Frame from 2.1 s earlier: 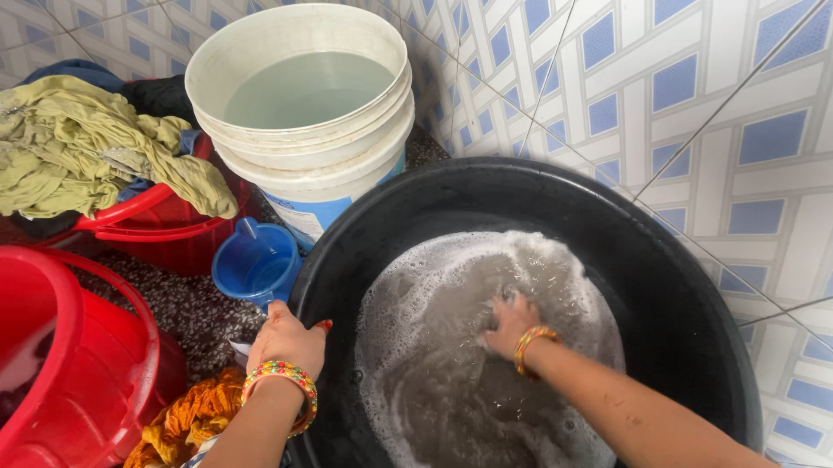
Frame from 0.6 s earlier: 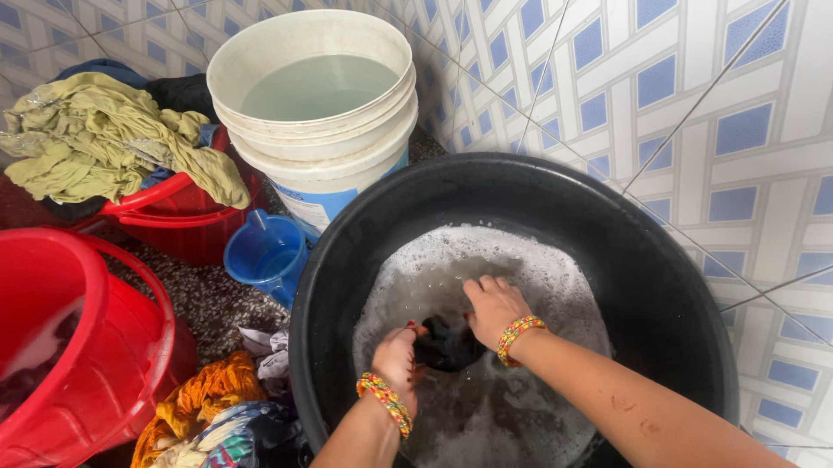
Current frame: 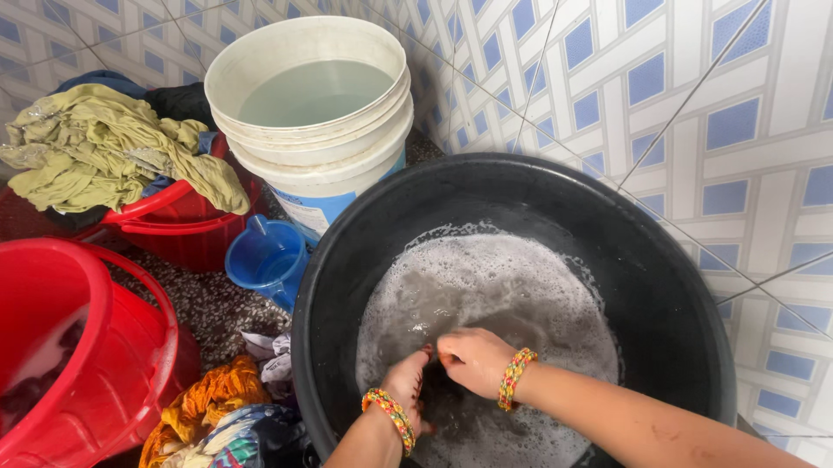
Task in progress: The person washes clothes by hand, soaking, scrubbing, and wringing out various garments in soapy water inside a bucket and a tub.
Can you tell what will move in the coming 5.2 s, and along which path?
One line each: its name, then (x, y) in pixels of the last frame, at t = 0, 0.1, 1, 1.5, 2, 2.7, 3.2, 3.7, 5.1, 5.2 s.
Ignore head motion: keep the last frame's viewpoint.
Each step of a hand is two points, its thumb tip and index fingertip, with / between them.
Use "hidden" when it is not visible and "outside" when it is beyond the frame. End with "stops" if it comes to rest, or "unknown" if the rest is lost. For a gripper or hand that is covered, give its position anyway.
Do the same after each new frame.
small black cloth: (439, 378) (435, 385) (458, 361) (337, 299) hidden hidden hidden (313, 444) (302, 338) (298, 340)
red patterned cloth: hidden hidden hidden hidden outside outside outside outside (490, 326) (511, 328)
left hand: (428, 348)/(440, 363) (428, 346)/(449, 359) (432, 314)/(454, 322) (343, 277)/(312, 278) (362, 258)/(340, 248) (728, 325)/(682, 297) (684, 320)/(638, 294) (714, 348)/(549, 180) (367, 348)/(373, 336) (336, 332)/(336, 309)
right hand: (451, 369)/(452, 365) (443, 369)/(445, 365) (455, 313)/(438, 314) (561, 277)/(559, 284) (766, 423)/(773, 422) outside outside unknown

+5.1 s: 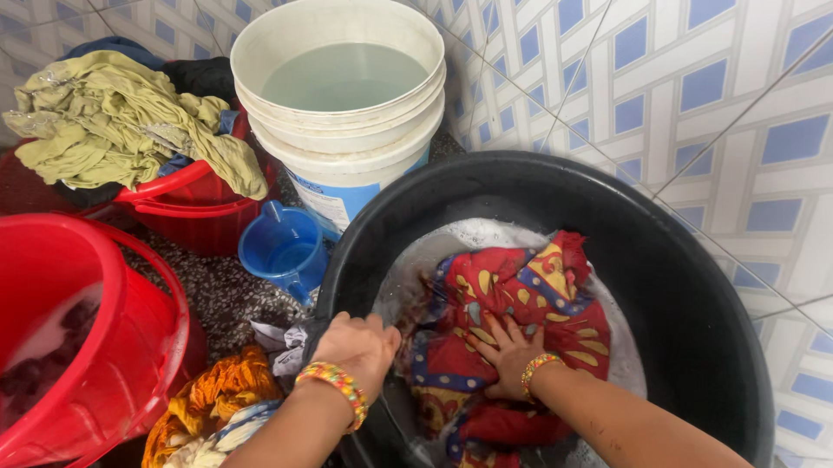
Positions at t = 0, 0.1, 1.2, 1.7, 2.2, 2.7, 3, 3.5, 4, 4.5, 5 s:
small black cloth: (305, 346) (299, 348) (258, 366) stops
red patterned cloth: (501, 338) (522, 341) (479, 356) (507, 340) (459, 355) (494, 345) (492, 339) (569, 246) (471, 342) (501, 283) (413, 368)
left hand: (374, 359)/(381, 345) (342, 340)/(342, 314) (358, 316)/(323, 297) (347, 314)/(312, 297) (344, 327)/(309, 307) (350, 321)/(316, 309) (355, 322)/(322, 311) (346, 312)/(314, 300) (346, 313)/(315, 304) (347, 312)/(312, 305) (349, 306)/(314, 303)
right hand: (487, 399)/(470, 334) (505, 385)/(486, 327) (451, 333)/(454, 338) (546, 286)/(574, 267) (479, 361)/(487, 331) (543, 296)/(567, 292) (525, 286)/(519, 282) (609, 148)/(594, 134) (459, 415)/(445, 377) (463, 389)/(465, 362) (397, 325)/(382, 317)

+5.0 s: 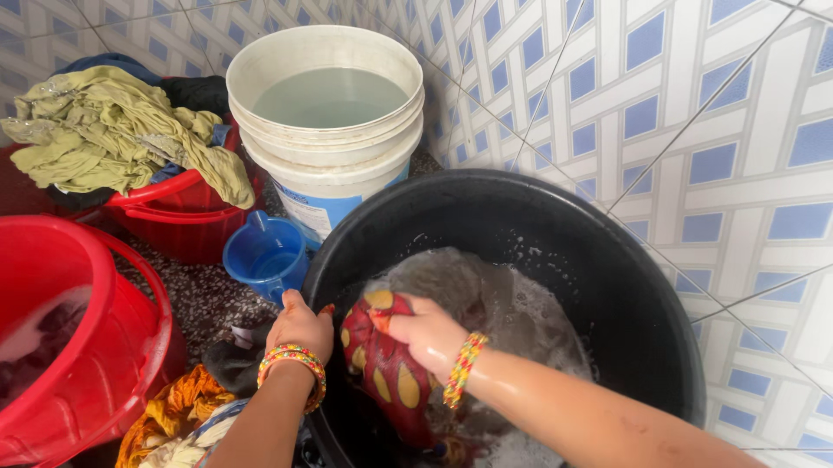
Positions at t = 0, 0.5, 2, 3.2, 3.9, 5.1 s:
red patterned cloth: (388, 364) (468, 323) (494, 342) (484, 367) (626, 322) (456, 334)
left hand: (330, 309)/(296, 306) (332, 306)/(299, 305) (328, 309)/(294, 308) (355, 333)/(360, 288) (494, 333)/(489, 327) (388, 409)/(395, 373)
right hand: (374, 322)/(360, 316) (521, 254)/(506, 245) (404, 402)/(403, 359) (537, 304)/(528, 299) (824, 192)/(789, 200) (513, 418)/(491, 397)

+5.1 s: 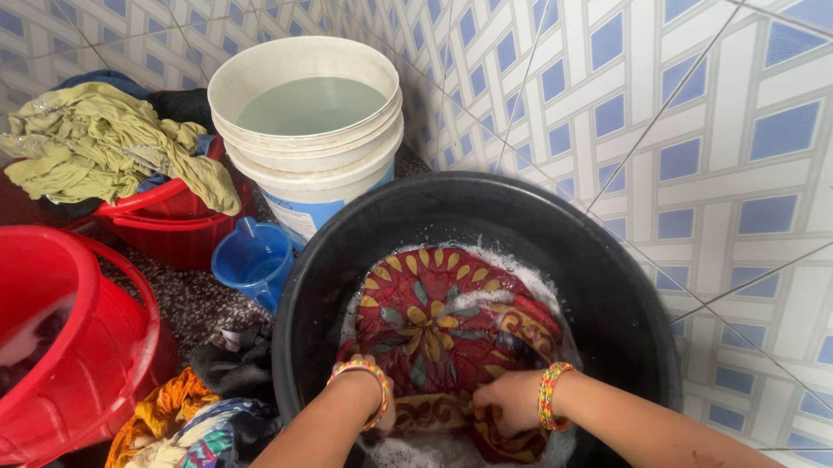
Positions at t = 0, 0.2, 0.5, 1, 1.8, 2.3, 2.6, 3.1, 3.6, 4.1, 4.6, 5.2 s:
red patterned cloth: (442, 338) (440, 317) (439, 320) (455, 323) (466, 294) (427, 318) (429, 329) (440, 321) (447, 302) (459, 343) (469, 406) (464, 350)
left hand: (374, 413)/(383, 378) (400, 369)/(395, 333) (396, 405)/(400, 333) (413, 393)/(413, 361) (404, 310)/(398, 291) (416, 346)/(411, 298) (421, 380)/(424, 318) (414, 352)/(410, 327) (381, 289)/(408, 297) (399, 303)/(385, 303) (408, 380)/(414, 320) (415, 322)/(410, 306)
right hand: (498, 422)/(478, 401) (465, 360)/(449, 329) (453, 382)/(447, 329) (469, 352)/(469, 330) (472, 233)/(487, 221) (477, 355)/(458, 319) (488, 376)/(474, 341) (476, 332)/(481, 319) (462, 271)/(453, 254) (489, 314)/(494, 283) (484, 380)/(475, 343) (464, 323)/(465, 293)

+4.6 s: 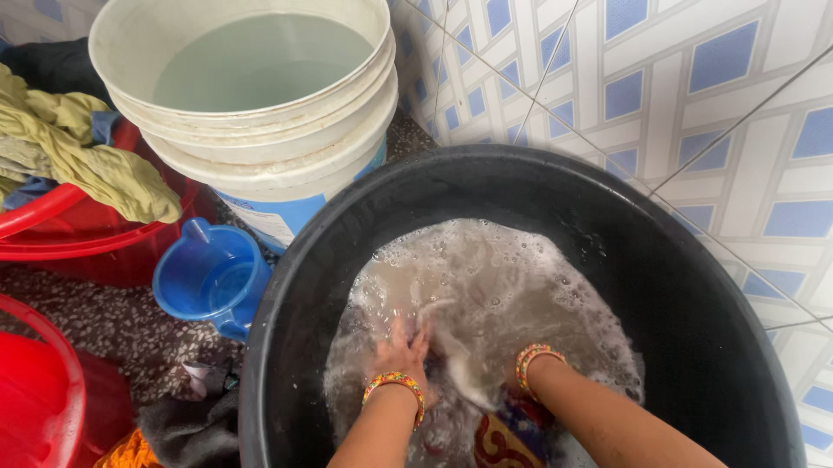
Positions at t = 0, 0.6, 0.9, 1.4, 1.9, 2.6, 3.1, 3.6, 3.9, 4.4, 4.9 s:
red patterned cloth: (495, 423) (488, 363) (446, 362) (444, 392) (453, 423) (442, 334) (429, 370) (515, 350) (459, 361) (443, 341) (451, 310)
left hand: (421, 401)/(422, 324) (426, 334)/(417, 310) (407, 299)/(381, 295) (438, 405)/(428, 335) (409, 351)/(397, 336) (404, 321)/(386, 319) (287, 332)/(251, 324) (386, 310)/(356, 302) (426, 373)/(388, 317) (424, 416)/(420, 337) (434, 315)/(420, 277)
right hand: (508, 386)/(494, 341) (485, 329)/(482, 290) (444, 448)/(434, 408) outside/(452, 409) (522, 398)/(520, 374) (447, 375)/(435, 309) (554, 295)/(562, 289) (606, 231)/(614, 236) (517, 357)/(514, 307) (492, 391)/(491, 362) (498, 303)/(496, 279)

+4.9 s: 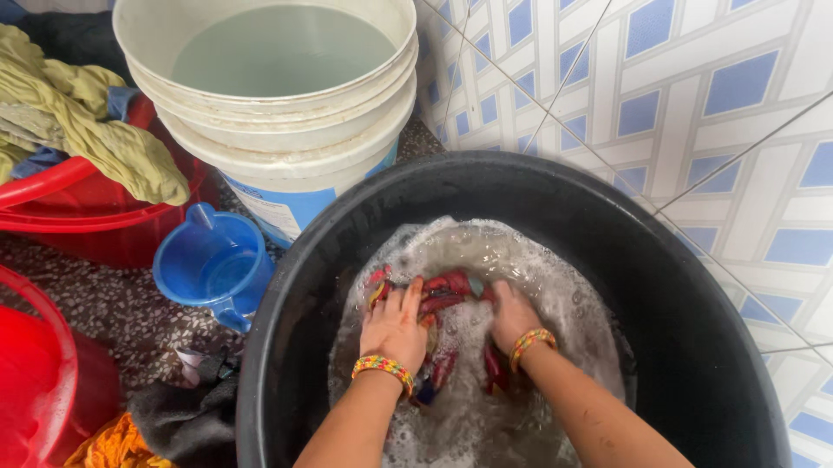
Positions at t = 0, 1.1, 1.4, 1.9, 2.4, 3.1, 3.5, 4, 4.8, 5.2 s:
red patterned cloth: (445, 319) outside outside outside outside outside outside outside (539, 395) (532, 416)
left hand: (428, 323)/(416, 283) (326, 415)/(334, 380) outside/(413, 443) outside/(531, 425) outside/(605, 455) outside/(487, 405) outside/(395, 388) outside/(490, 389) (407, 420)/(489, 389) (390, 404)/(467, 374)
right hand: (493, 313)/(493, 289) (651, 455)/(605, 436) outside outside outside/(534, 454) outside/(510, 323) outside/(550, 393) outside/(465, 396) (573, 440)/(520, 411) (575, 459)/(492, 410)

